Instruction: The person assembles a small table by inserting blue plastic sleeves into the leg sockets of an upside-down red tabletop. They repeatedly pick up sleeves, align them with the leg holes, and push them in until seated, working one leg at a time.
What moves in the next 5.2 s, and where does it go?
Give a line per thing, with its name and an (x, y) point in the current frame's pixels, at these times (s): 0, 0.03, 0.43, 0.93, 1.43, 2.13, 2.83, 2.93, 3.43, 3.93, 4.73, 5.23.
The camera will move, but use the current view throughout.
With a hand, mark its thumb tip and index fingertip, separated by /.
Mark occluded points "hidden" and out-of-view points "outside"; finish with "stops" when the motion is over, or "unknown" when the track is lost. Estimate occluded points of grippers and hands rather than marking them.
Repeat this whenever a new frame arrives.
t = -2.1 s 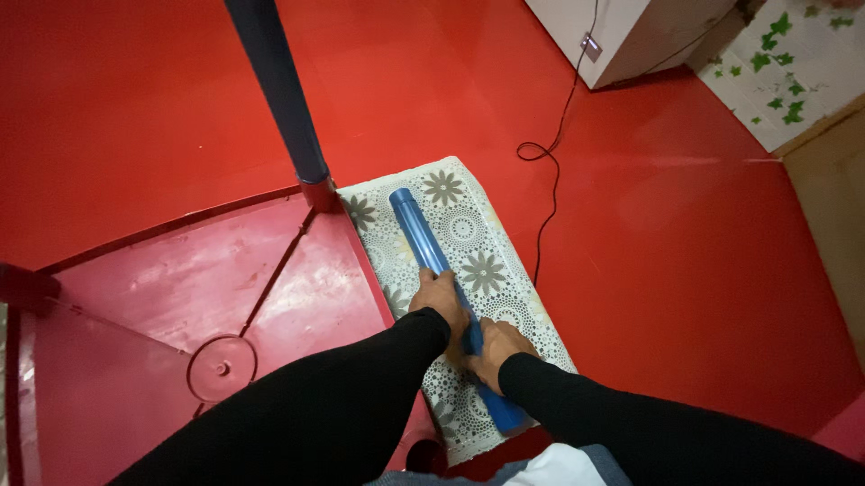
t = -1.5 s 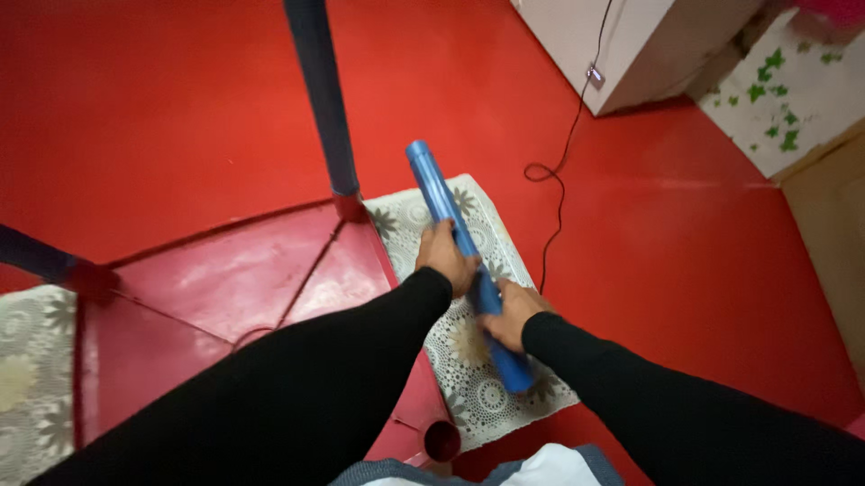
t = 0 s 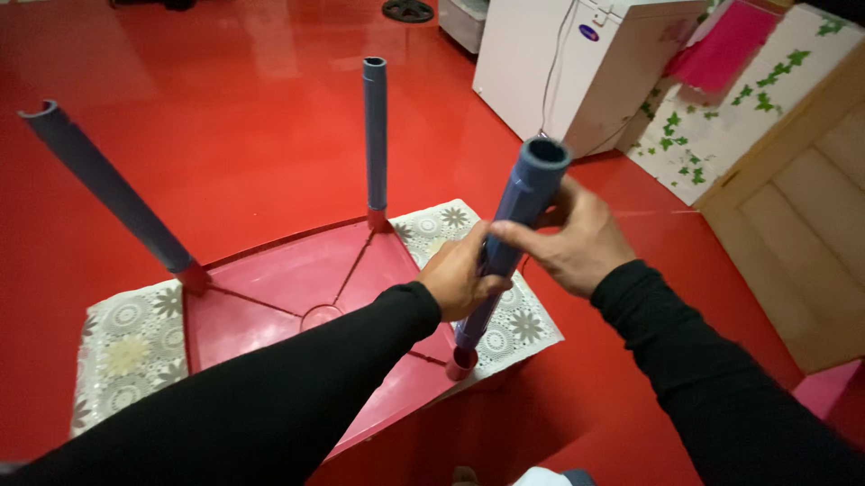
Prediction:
blue plastic table leg tube: (500, 254) (501, 257) (505, 280) (503, 284) (502, 299) (502, 300) (502, 303) (502, 303) (504, 301) (507, 300) (498, 304) (506, 300)
left hand: (506, 285)/(496, 240) (507, 288)/(498, 243) (508, 307)/(498, 270) (505, 315)/(498, 270) (511, 309)/(517, 268) (528, 309)/(512, 261) (528, 317)/(522, 258) (512, 310)/(519, 272) (522, 305)/(524, 274) (551, 301)/(513, 261) (505, 308)/(510, 286) (548, 310)/(510, 259)
right hand: (499, 233)/(519, 200) (498, 236)/(517, 206) (504, 265)/(523, 234) (502, 278)/(519, 250) (504, 265)/(539, 249) (517, 275)/(523, 237) (519, 283)/(541, 217) (509, 264)/(547, 251) (513, 263)/(540, 251) (542, 274)/(506, 248) (504, 263)/(534, 252) (536, 275)/(504, 252)

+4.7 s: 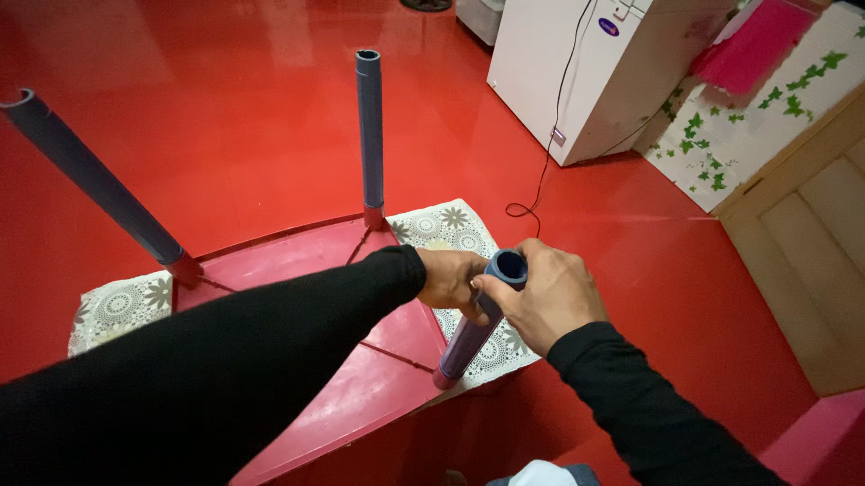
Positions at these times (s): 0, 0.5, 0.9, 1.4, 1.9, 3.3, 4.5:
left hand: (484, 325)/(494, 301) (527, 332)/(493, 273) (485, 336)/(496, 280) (483, 326)/(493, 304) (521, 329)/(491, 277) (522, 338)/(496, 283) (493, 330)/(499, 305)
right hand: (480, 281)/(515, 270) (514, 296)/(482, 269) (484, 284)/(531, 266) (487, 283)/(522, 284) (510, 300)/(483, 269) (502, 310)/(479, 276) (480, 287)/(518, 277)

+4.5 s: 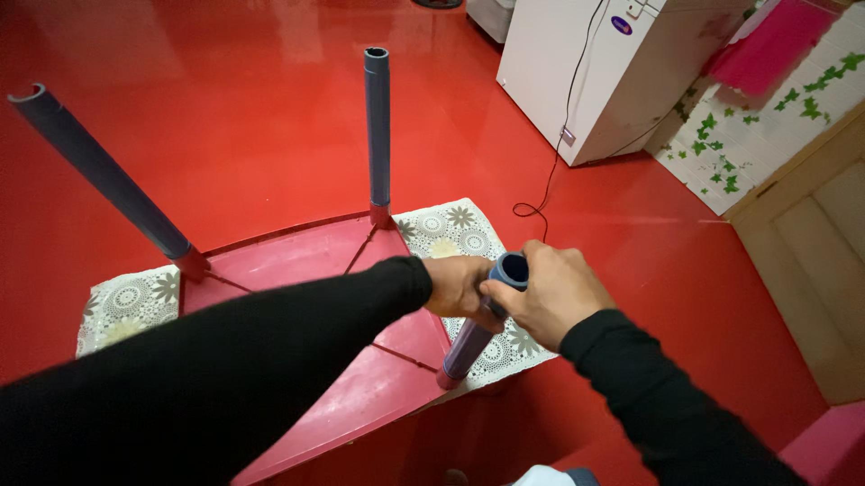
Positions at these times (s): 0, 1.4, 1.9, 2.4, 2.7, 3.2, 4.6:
left hand: (498, 333)/(504, 307) (488, 334)/(503, 314) (537, 333)/(502, 278) (478, 344)/(496, 273) (487, 325)/(509, 298) (508, 341)/(507, 288) (507, 336)/(514, 301)
right hand: (486, 289)/(524, 279) (486, 291)/(521, 280) (524, 307)/(493, 279) (492, 295)/(539, 249) (487, 284)/(532, 277) (496, 303)/(515, 264) (492, 293)/(526, 267)

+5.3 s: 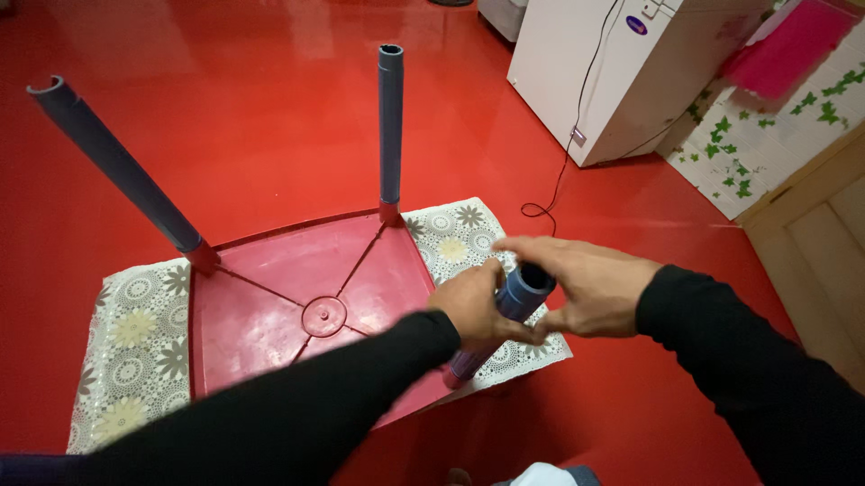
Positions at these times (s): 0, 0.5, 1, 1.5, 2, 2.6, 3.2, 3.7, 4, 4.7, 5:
left hand: (539, 349)/(502, 286) (493, 335)/(516, 304) (503, 337)/(515, 303) (538, 338)/(497, 286) (495, 339)/(511, 284) (509, 339)/(516, 304) (532, 360)/(499, 284) (487, 338)/(513, 286) (496, 337)/(514, 308) (533, 348)/(503, 291) (516, 362)/(501, 289)
right hand: (532, 321)/(501, 248) (492, 289)/(544, 293) (501, 300)/(544, 279) (527, 314)/(501, 276) (494, 283)/(552, 259) (502, 299)/(538, 275) (525, 332)/(495, 271) (490, 285)/(541, 286) (494, 292)/(546, 293) (519, 327)/(495, 287) (515, 338)/(494, 252)

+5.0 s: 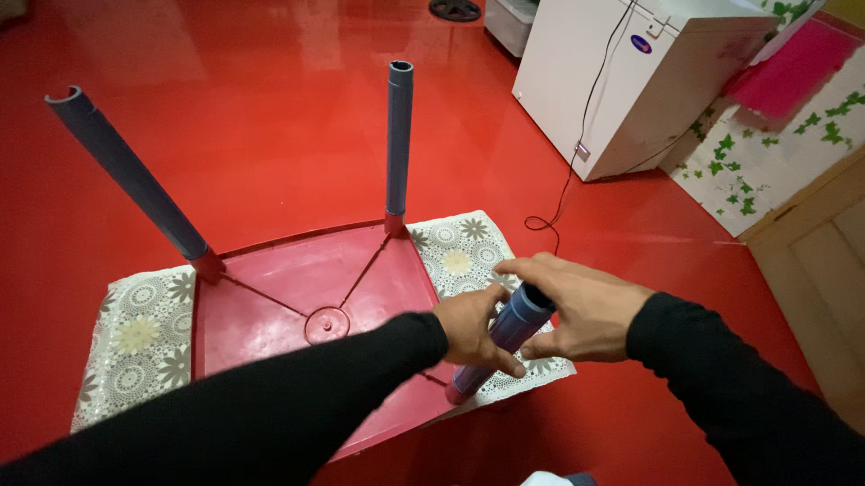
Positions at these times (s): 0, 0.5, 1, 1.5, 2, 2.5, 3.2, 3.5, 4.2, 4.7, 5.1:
blue plastic table leg tube: (497, 343) (495, 340) (496, 340) (499, 336) (494, 340) (496, 340) (503, 338) (503, 340) (479, 362) stops
left hand: (520, 377)/(506, 303) (499, 350)/(514, 331) (510, 351)/(520, 322) (545, 355)/(513, 293) (509, 353)/(524, 322) (507, 349)/(519, 321) (545, 353)/(515, 298) (548, 359)/(521, 299) (457, 314)/(410, 264) outside outside/(28, 451)
right hand: (521, 353)/(500, 267) (494, 310)/(543, 310) (506, 310)/(549, 303) (536, 326)/(508, 290) (496, 297)/(547, 307) (507, 305)/(554, 301) (533, 327)/(506, 296) (530, 337)/(505, 296) (440, 318)/(438, 246) (195, 390)/(195, 294) outside

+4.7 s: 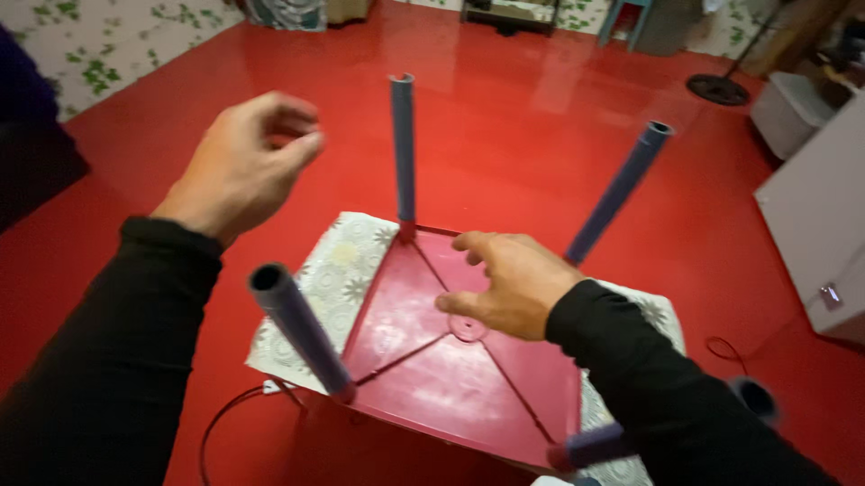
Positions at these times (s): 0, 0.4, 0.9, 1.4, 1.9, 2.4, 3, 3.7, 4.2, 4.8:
blue plastic table leg tube: (305, 336) (305, 336) (304, 332) (300, 329) (299, 324) (310, 322) (302, 315) stops
left hand: (315, 142)/(309, 125) (276, 321)/(293, 287) (320, 345)/(326, 334) (303, 348)/(315, 330) (311, 332)/(313, 314) (340, 310)/(313, 289) (303, 323)/(313, 312) (329, 320)/(307, 284) (310, 339)/(317, 299) (301, 335)/(313, 311)
right hand: (443, 305)/(458, 240) (273, 309)/(321, 242) (260, 295)/(311, 274) (260, 299)/(305, 271) (270, 297)/(296, 265) (311, 292)/(274, 275) (260, 268)/(313, 257) (317, 282)/(272, 277) (246, 289)/(309, 256) (270, 293)/(307, 267)

